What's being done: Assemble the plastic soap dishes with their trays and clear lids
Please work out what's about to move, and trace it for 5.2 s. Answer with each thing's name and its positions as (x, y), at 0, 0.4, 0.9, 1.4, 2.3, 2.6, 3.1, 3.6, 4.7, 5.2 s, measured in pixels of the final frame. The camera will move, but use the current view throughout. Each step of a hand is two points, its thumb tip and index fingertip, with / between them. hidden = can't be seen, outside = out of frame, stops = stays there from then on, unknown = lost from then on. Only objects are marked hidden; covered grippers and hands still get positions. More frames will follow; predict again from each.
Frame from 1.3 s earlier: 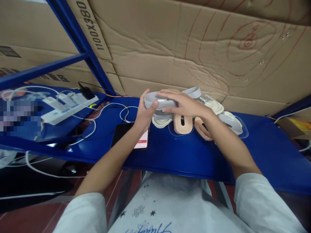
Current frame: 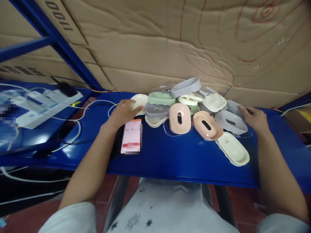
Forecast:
gray slotted soap dish: (234, 107) (251, 110) (251, 116) stops
pink slotted soap dish: (180, 118) (180, 118) (180, 118) (180, 118) (180, 118) (180, 118) (180, 118) (180, 118) (185, 138) (183, 131)
left hand: (142, 108)/(137, 103) (142, 112)/(136, 104) (169, 128)/(171, 115) (167, 131)/(174, 122) (172, 141)/(172, 134) (171, 141)/(170, 138) (175, 149)/(174, 145) (169, 144)/(169, 146) (167, 140)/(174, 137) (168, 138)/(170, 130)
right hand: (240, 109)/(239, 113) (259, 112)/(258, 116) (216, 131)/(208, 124) (201, 137)/(192, 132) (198, 137)/(193, 128) (196, 137)/(192, 127) (196, 139)/(190, 132) (193, 140)/(186, 129) (188, 154)/(181, 142) (198, 142)/(186, 138)

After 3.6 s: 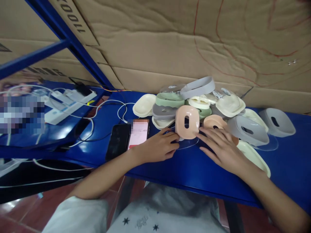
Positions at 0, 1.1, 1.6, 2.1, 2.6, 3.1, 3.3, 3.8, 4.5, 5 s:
cream drip tray: (162, 123) (162, 123) (162, 123) (162, 123) (162, 123) (162, 123) (162, 123) (163, 124) (186, 161) (185, 168)
pink slotted soap dish: (187, 122) (192, 146) (191, 137) (190, 134) (188, 136) (188, 134) (188, 135) (188, 133) (179, 130) (197, 151)
gray slotted soap dish: (164, 112) (164, 112) (164, 112) (164, 112) (166, 112) (173, 116) (177, 120) (169, 119) stops
left hand: (175, 149)/(175, 150) (173, 144)/(181, 142) (174, 142)/(177, 134) (171, 140)/(172, 134) (169, 128)/(170, 123) (164, 120)/(165, 118) (168, 123)/(170, 121) (159, 138)/(164, 134) (173, 171)/(179, 171) (177, 182)/(175, 178)
right hand: (202, 147)/(194, 134) (196, 162)/(188, 149) (208, 150)/(194, 145) (207, 148)/(195, 138) (198, 149)/(193, 137) (200, 146)/(191, 136) (190, 159)/(181, 149) (193, 151)/(190, 146) (188, 147)/(184, 131) (194, 166)/(190, 152)

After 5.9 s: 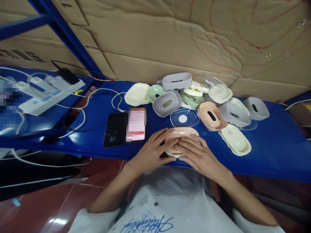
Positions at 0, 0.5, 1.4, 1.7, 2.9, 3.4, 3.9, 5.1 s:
cream drip tray: (177, 153) (180, 147) hidden hidden hidden hidden hidden hidden
pink slotted soap dish: (181, 139) (180, 147) (176, 144) (176, 144) (244, 131) (267, 136) stops
clear plastic lid: (184, 118) (184, 119) (177, 142) (177, 143) (247, 130) (269, 133) stops
gray slotted soap dish: (167, 104) (167, 104) (167, 104) (167, 104) (167, 104) (179, 131) (176, 132) (181, 133)
green slotted soap dish: (155, 93) (155, 93) (155, 93) (155, 93) (155, 93) (155, 93) (155, 93) (162, 101)
left hand: (175, 158)/(179, 140) (174, 160)/(179, 148) (175, 158)/(177, 136) (176, 160)/(177, 132) (169, 140)/(175, 122) (172, 142)/(177, 136) (170, 136)/(170, 119) (159, 111)/(162, 110)
right hand: (182, 155)/(174, 148) (195, 129)/(187, 125) (182, 158)/(174, 142) (182, 158)/(172, 147) (232, 152)/(249, 131) (230, 146)/(230, 124) (190, 135)/(189, 117) (184, 147)/(181, 138)

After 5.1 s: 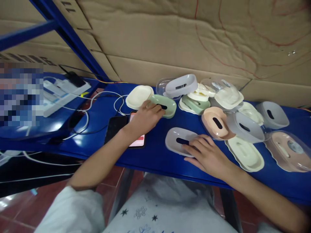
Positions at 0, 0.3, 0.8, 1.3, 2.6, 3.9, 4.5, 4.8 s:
cream drip tray: (139, 96) (139, 96) (139, 96) (166, 146) (176, 140) (176, 140) (178, 142) (178, 143)
clear plastic lid: (163, 86) (163, 86) (163, 86) (163, 86) (165, 89) (191, 162) (177, 143) (176, 145)
gray slotted soap dish: (182, 141) (182, 140) (183, 136) (199, 129) (176, 140) (179, 141) (176, 143) (176, 145)
green slotted soap dish: (163, 106) (175, 118) (181, 118) stops
gray slotted soap dish: (181, 85) (181, 85) (181, 85) (181, 85) (175, 87) (172, 92) stops
left hand: (160, 115)/(164, 114) (172, 126)/(175, 122) (146, 107)/(144, 100) (147, 155)/(155, 151) (163, 100)/(169, 84) (174, 167)/(177, 170) (173, 154)/(175, 131) (172, 156)/(174, 136)
right hand: (185, 156)/(183, 146) (185, 155)/(182, 144) (187, 149)/(182, 140) (206, 136)/(205, 131) (184, 158)/(177, 148) (191, 184)/(190, 146) (185, 155)/(175, 144) (183, 160)/(173, 147)

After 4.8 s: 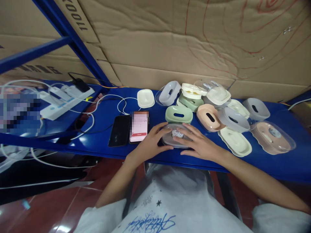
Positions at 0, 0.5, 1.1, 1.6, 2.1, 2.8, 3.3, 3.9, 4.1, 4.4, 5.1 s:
clear plastic lid: (176, 135) (179, 134) (177, 134) (177, 135) (178, 136) (240, 126) (285, 120) stops
gray slotted soap dish: (175, 137) (179, 137) (176, 136) (176, 137) (177, 138) (240, 128) (284, 122) stops
green slotted soap dish: (179, 115) (179, 115) (179, 115) (179, 115) (179, 115) (179, 115) (176, 122) (173, 119) (171, 110) (172, 110) (173, 117)
pink slotted soap dish: (210, 117) (210, 117) (210, 117) (210, 117) (210, 117) (210, 117) (210, 117) (205, 111) (203, 126) (190, 146) (190, 134)
left hand: (172, 148)/(173, 130) (174, 145)/(177, 129) (175, 149)/(172, 136) (175, 150)/(170, 135) (175, 150)/(174, 132) (177, 141)/(182, 129) (173, 130)/(176, 125) (171, 130)/(174, 123) (172, 121)/(172, 114) (172, 122)/(172, 114) (166, 112)/(167, 110)
right hand: (182, 151)/(173, 139) (186, 145)/(181, 129) (184, 148)/(177, 134) (184, 148)/(177, 134) (184, 150)/(178, 137) unknown

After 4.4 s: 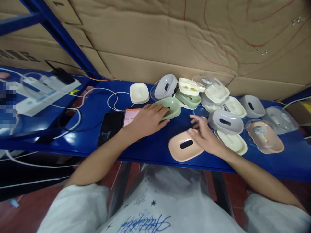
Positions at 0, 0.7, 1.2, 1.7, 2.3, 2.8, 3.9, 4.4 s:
cream drip tray: (139, 93) (139, 93) (146, 95) (171, 150) (171, 144) (174, 135) (176, 142) (176, 141)
green slotted soap dish: (167, 108) (168, 116) stops
pink slotted soap dish: (186, 145) (186, 132) (187, 129) (178, 136) (174, 132) (174, 134) (176, 141) (176, 140)
clear plastic lid: (201, 116) (201, 116) (201, 116) (201, 116) (201, 116) (205, 120) (178, 141) (179, 139)
left hand: (168, 120)/(168, 112) (161, 109)/(163, 107) (142, 105)/(145, 105) (170, 159)/(169, 147) (165, 145)/(165, 135) (164, 145)/(167, 135) (170, 154)/(172, 135) (168, 151)/(171, 134)
right hand: (190, 129)/(189, 117) (181, 150)/(176, 127) (185, 138)/(182, 130) (180, 151)/(174, 138) (177, 143)/(167, 137) (184, 136)/(181, 126) (178, 158)/(172, 134) (182, 152)/(173, 138)

